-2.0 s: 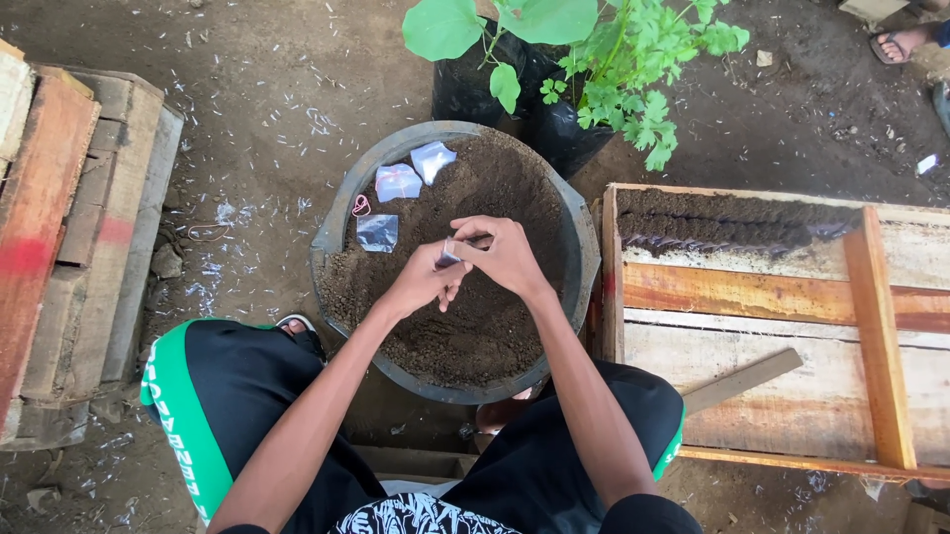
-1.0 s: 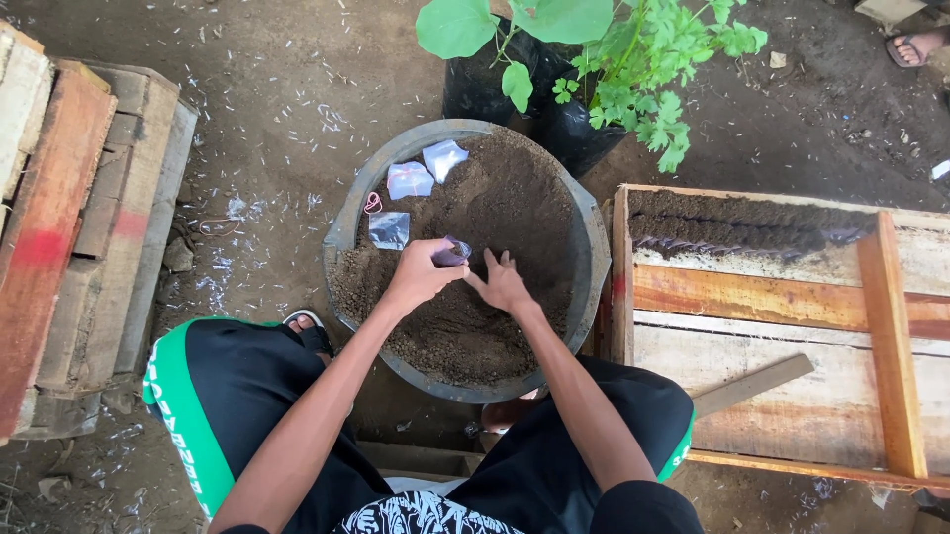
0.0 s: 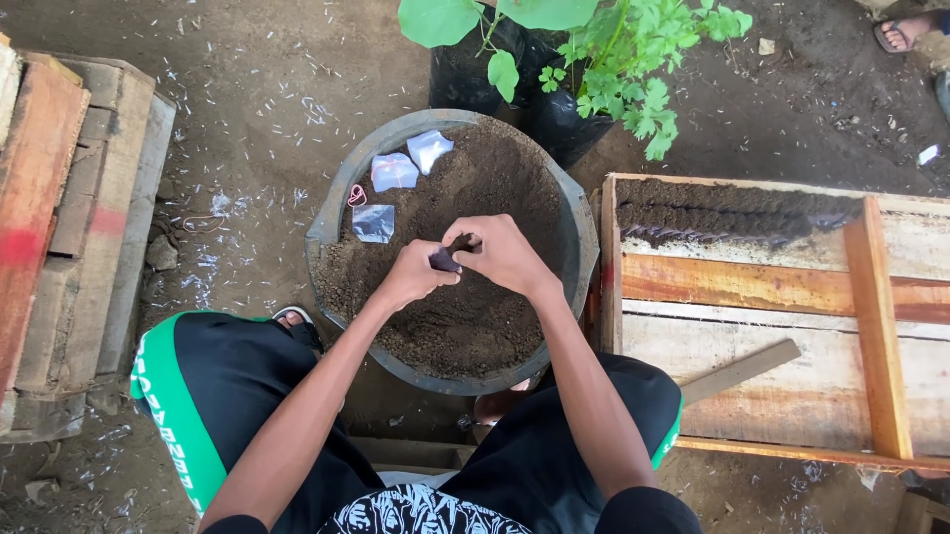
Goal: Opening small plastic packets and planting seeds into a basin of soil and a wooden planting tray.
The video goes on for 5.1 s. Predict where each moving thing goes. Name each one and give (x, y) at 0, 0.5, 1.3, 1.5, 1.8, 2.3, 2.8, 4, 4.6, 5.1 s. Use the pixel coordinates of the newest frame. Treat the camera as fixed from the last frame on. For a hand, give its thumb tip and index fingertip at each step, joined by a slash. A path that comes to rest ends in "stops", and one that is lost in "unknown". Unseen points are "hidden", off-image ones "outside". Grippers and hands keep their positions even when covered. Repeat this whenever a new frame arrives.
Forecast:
small clear plastic bag: (444, 261) (444, 259) (432, 246) (433, 249) (435, 253) (444, 253) (459, 260) hidden hidden hidden
left hand: (456, 278)/(445, 276) (469, 273)/(457, 274) (452, 258)/(452, 246) (448, 259)/(445, 248) (448, 263)/(444, 258) (448, 268)/(460, 241) (442, 272)/(456, 232) (467, 272)/(469, 257) (475, 298)/(473, 276) (479, 335)/(479, 309)
right hand: (458, 257)/(444, 247) (468, 265)/(465, 261) (444, 279)/(458, 264) (458, 280)/(456, 261) (458, 243)/(450, 232) (471, 262)/(453, 223) (464, 268)/(466, 256) (821, 236)/(827, 234) (848, 203)/(835, 203) (402, 242)/(374, 221)

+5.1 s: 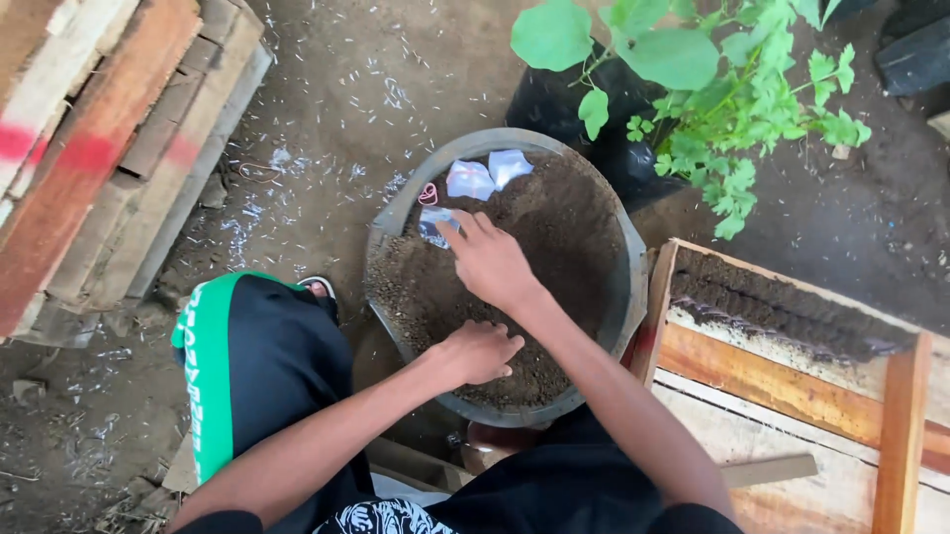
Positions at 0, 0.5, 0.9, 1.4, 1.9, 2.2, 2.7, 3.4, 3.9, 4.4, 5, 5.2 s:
small clear plastic bag: (436, 227) (486, 237) (535, 246) (538, 276) (535, 262) (536, 266) (536, 272) (533, 264) (536, 252) (533, 252) (526, 260) (523, 257)
left hand: (510, 368)/(514, 340) (492, 272)/(503, 227) (522, 263)/(518, 257) (539, 262)/(533, 272) (546, 261)/(536, 281) (534, 251)/(527, 278) (535, 254)/(521, 289) (526, 249)/(512, 287) (524, 253)/(501, 241) (538, 266)/(538, 270) (516, 257)/(517, 265) (514, 271)/(511, 266)
right hand: (464, 256)/(443, 228) (505, 271)/(502, 266) (532, 284)/(537, 273) (553, 257)/(543, 281) (554, 256)/(546, 284) (538, 265)/(545, 289) (545, 260)/(543, 302) (538, 263)/(537, 292) (544, 266)/(547, 283) (530, 281)/(529, 273) (544, 270)/(544, 278) (534, 275)/(536, 282)

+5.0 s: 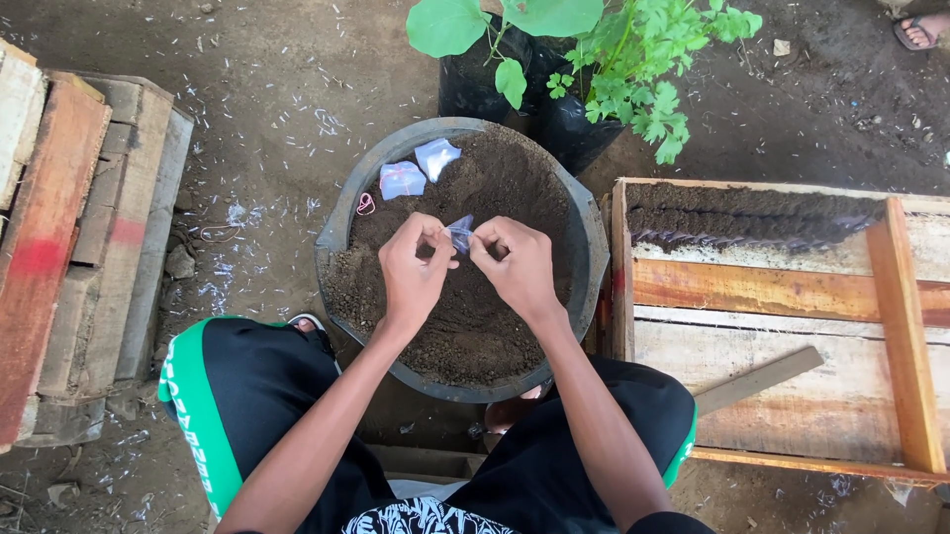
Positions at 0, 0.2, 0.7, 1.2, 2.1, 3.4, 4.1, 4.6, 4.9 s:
small clear plastic bag: (459, 234) (458, 232) (455, 249) (442, 261) (451, 260) (442, 265) stops
left hand: (442, 233)/(444, 241) (450, 247)/(444, 243) (444, 246)/(450, 251) (433, 256)/(432, 259) (439, 250)/(444, 251) (463, 272)/(459, 266) (449, 279)/(448, 275) (457, 284)/(446, 280) (475, 279)/(471, 266)
right hand: (476, 238)/(477, 246) (469, 246)/(472, 252) (474, 226)/(473, 222) (456, 288)/(465, 270) (467, 263)/(456, 250) (466, 235)/(463, 233) (468, 285)/(466, 276) (457, 267)/(447, 256) (482, 237)/(476, 231)

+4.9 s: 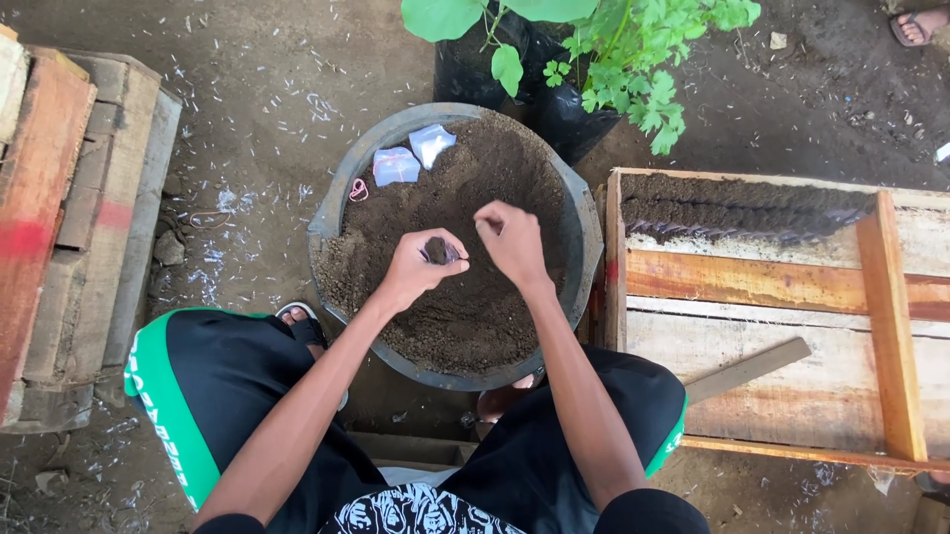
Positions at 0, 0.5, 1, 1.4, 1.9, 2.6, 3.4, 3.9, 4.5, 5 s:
small clear plastic bag: (436, 251) (427, 251) (431, 256) (438, 254) (443, 267) (842, 258) (846, 222) hidden hidden hidden
left hand: (471, 266)/(466, 253) (442, 264)/(439, 255) (438, 269)/(433, 264) (449, 271)/(457, 246) (443, 279)/(459, 238) (464, 254)/(465, 244) (470, 268)/(471, 258) (446, 250)/(444, 230) (388, 190)/(390, 170) (390, 191)/(394, 177)
right hand: (478, 224)/(472, 219) (456, 283)/(459, 264) (438, 259)/(431, 246) (460, 269)/(449, 236) (451, 273)/(448, 261) (837, 260)/(835, 262) (843, 241)/(832, 219) (515, 160)/(514, 139) (440, 146)/(449, 140) (434, 152)/(443, 139)

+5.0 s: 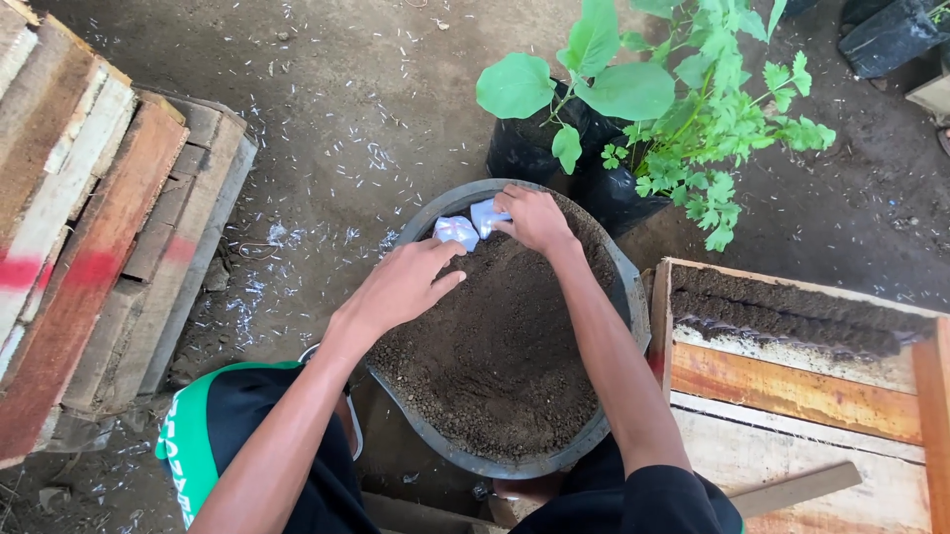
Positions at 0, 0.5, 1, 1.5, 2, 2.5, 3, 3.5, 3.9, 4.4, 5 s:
small clear plastic bag: (488, 217) (487, 215) (514, 283) (531, 291) (530, 289) (524, 295) (526, 301) (514, 303) (497, 307) stops
left hand: (461, 275)/(463, 259) (457, 272)/(461, 258) (512, 288)/(512, 279) (534, 313)/(526, 299) (528, 297)/(526, 299) (518, 304)/(522, 293) (518, 305)/(525, 301) (506, 303)/(512, 305) (487, 295)/(494, 295) (480, 305)/(482, 309) (478, 317)/(483, 322)
right hand: (493, 224)/(503, 213) (496, 216)/(501, 213) (517, 285)/(519, 300) (537, 311)/(544, 325) (536, 307)/(545, 311) (535, 308)/(546, 311) (543, 311)/(551, 309) (524, 318)/(529, 313) (522, 308)/(527, 284) (483, 350)/(491, 330) (514, 324)/(509, 313)

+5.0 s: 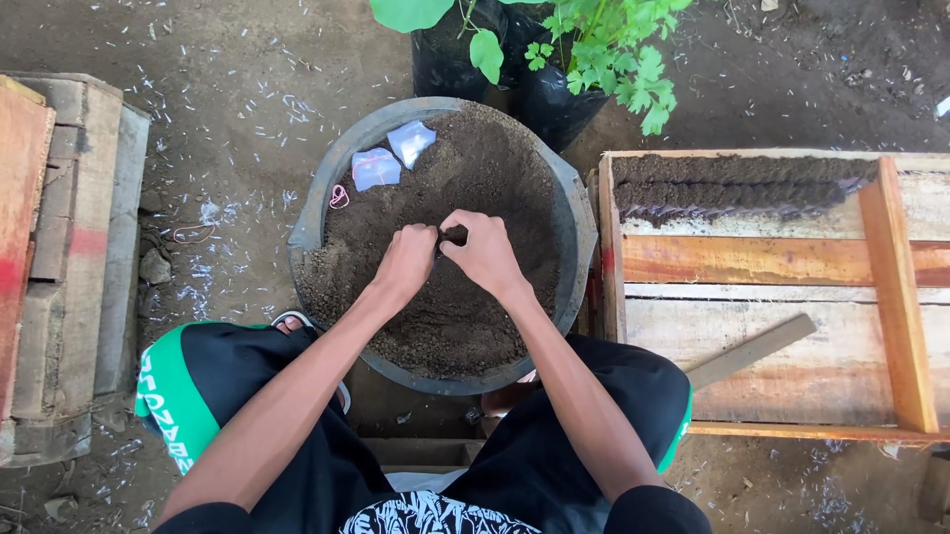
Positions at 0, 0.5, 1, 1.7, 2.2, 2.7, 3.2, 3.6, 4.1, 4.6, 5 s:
left hand: (420, 248)/(427, 252) (425, 235)/(436, 240) (442, 266)/(453, 249) (432, 248)/(440, 231) (436, 263)/(441, 254) (445, 274)/(442, 269) (450, 240)/(450, 229) (435, 245)/(437, 223) (433, 254)/(439, 238) (442, 255)/(449, 246) (434, 268)/(457, 241)
right hand: (448, 244)/(441, 234) (442, 253)/(440, 248) (432, 251)/(430, 241) (448, 249)/(470, 219) (445, 275)/(442, 265) (450, 239)/(439, 231) (478, 203)/(465, 195) (432, 274)/(456, 249) (455, 245)/(450, 240) (460, 238)/(447, 209) (444, 268)/(434, 247)

